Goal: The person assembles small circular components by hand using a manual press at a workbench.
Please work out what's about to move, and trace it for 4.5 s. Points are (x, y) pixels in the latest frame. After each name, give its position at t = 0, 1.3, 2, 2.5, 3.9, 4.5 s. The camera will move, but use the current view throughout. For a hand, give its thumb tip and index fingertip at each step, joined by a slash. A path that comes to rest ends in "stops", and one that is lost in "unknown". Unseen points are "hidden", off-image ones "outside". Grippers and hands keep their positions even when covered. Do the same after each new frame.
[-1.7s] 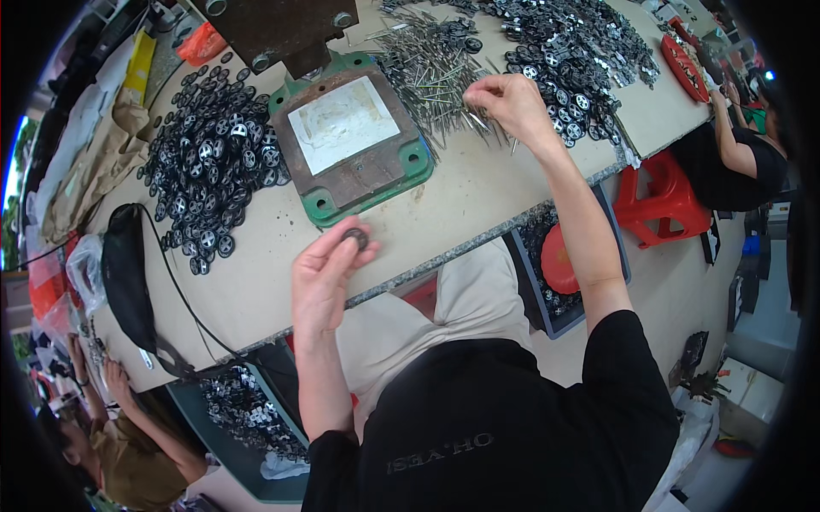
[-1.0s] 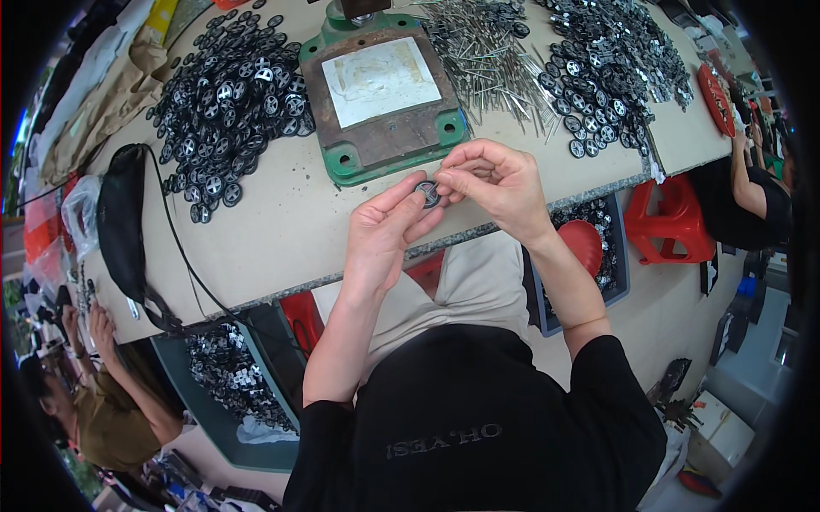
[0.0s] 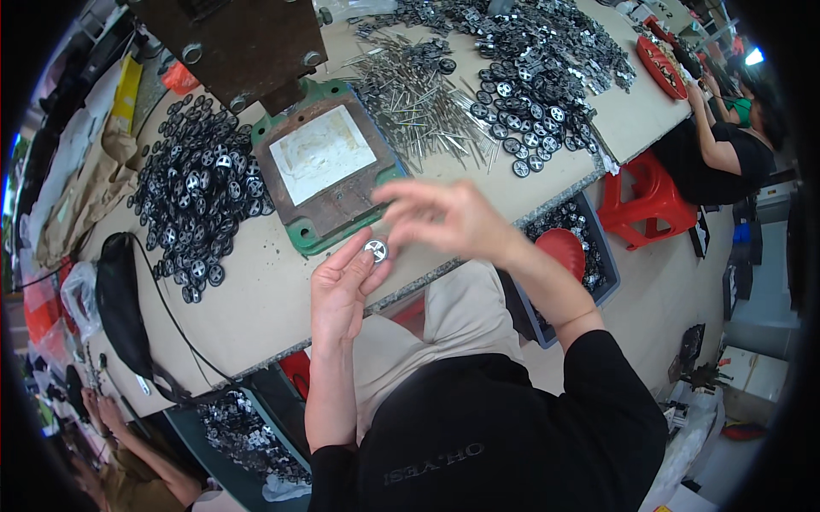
gray toy car chassis: hidden (431, 132) (422, 226) (416, 235) (407, 236) (413, 234)
left hand: (369, 255)/(370, 229) (371, 250)/(372, 229) (378, 251)/(373, 229) (380, 253)/(375, 231) (391, 250)/(397, 239) (394, 248)/(404, 238)
right hand: (399, 224)/(387, 207) (444, 130)/(435, 118) (440, 233)/(427, 209) (432, 242)/(422, 225) (427, 242)/(417, 227) (425, 240)/(419, 222)

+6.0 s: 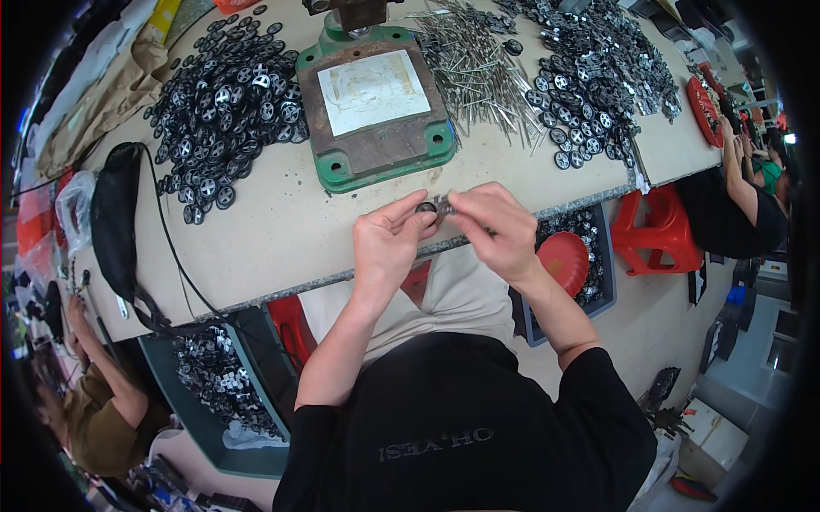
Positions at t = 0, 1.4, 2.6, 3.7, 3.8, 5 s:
black toy wheel: (425, 210) (431, 218) (434, 220) (420, 185) (374, 96) (374, 98)
gray toy car chassis: (443, 205) (440, 199) (447, 204) (423, 172) (373, 87) hidden
black toy wheel: hidden hidden (473, 187) (428, 157) (373, 73) (369, 76)
left hand: (426, 211)/(425, 192) (420, 209)/(428, 194) (433, 203)/(445, 194) (423, 165)/(423, 142) (371, 86)/(369, 70) (373, 72)/(365, 64)
right hand: (457, 215)/(454, 193) (522, 133)/(515, 114) (480, 197)/(461, 174) (443, 166)/(437, 146) (423, 104)/(414, 78) unknown

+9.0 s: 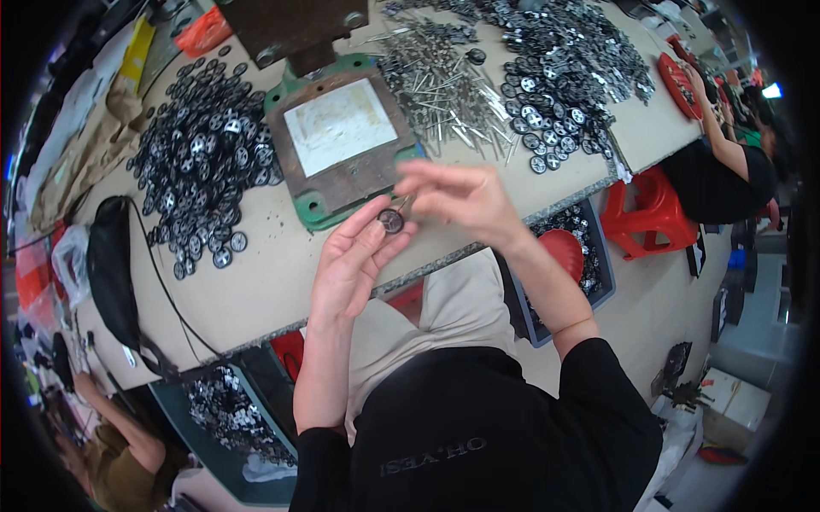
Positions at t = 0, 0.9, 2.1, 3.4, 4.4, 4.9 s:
black toy wheel: (391, 220) (394, 222) (401, 227) (424, 237) (402, 237) (403, 236)
thin metal axle: (402, 205) (404, 213) (418, 211) hidden (425, 218) (426, 220)
gray toy car chassis: hidden (486, 70) (471, 172) (435, 218) (417, 223) (417, 225)
gray toy car chassis: hidden (469, 70) (436, 172) stops
left hand: (378, 226)/(387, 198) (383, 225)/(392, 199) (392, 230)/(399, 206) (420, 239)/(417, 211) (397, 236)/(405, 207) (398, 239)/(405, 209)
right hand: (423, 183)/(410, 176) (474, 83)/(476, 63) (480, 181)/(475, 159) (445, 231)/(429, 194) (498, 120)/(501, 115) (542, 113)/(540, 102)

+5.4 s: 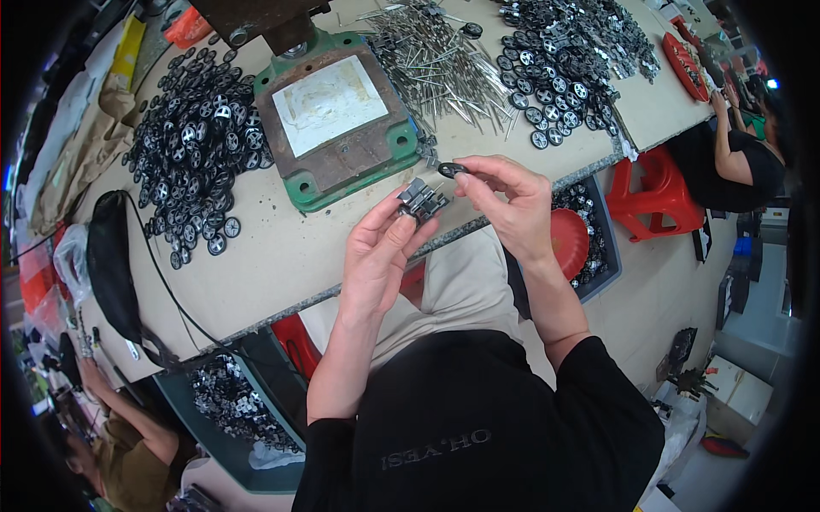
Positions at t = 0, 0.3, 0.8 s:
black toy wheel: (452, 169) (446, 178) (455, 201)
right hand: (465, 180)/(459, 162) (460, 189)/(454, 171) (457, 216)/(444, 179)

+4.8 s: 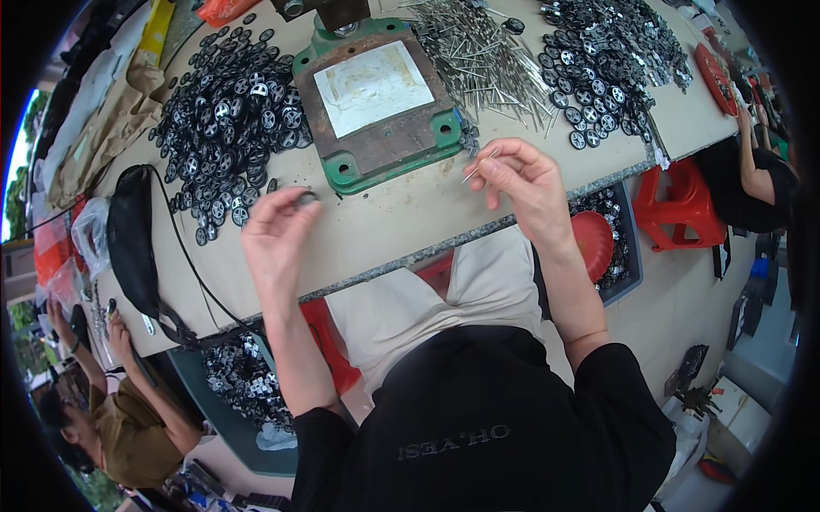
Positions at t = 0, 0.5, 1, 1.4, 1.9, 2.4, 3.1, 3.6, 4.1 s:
gray toy car chassis: (469, 137) (469, 137) (469, 137) (469, 137) (483, 148) (480, 161) (476, 163) (473, 168) (470, 176)
black toy wheel: (306, 200) (430, 217) (428, 212) (427, 211) (422, 204) (430, 207) (432, 209) stops
thin metal axle: (475, 170) (442, 209) (445, 203) (447, 200) (444, 189) (452, 191) (452, 195) (456, 194) (452, 202)
left hand: (311, 207)/(302, 189) (434, 226)/(431, 190) (429, 223)/(427, 187) (420, 219)/(425, 187) (421, 213)/(420, 180) (430, 215)/(428, 185) (428, 214)/(430, 189) (432, 215)/(432, 189) (432, 219)/(428, 192)
right hand: (487, 163)/(479, 154) (461, 200)/(452, 192) (447, 212)/(445, 204) (462, 202)/(457, 180) (499, 158)/(492, 131) (494, 175)/(489, 143) (486, 182)/(487, 148) (483, 189)/(487, 153) (479, 194)/(484, 161)

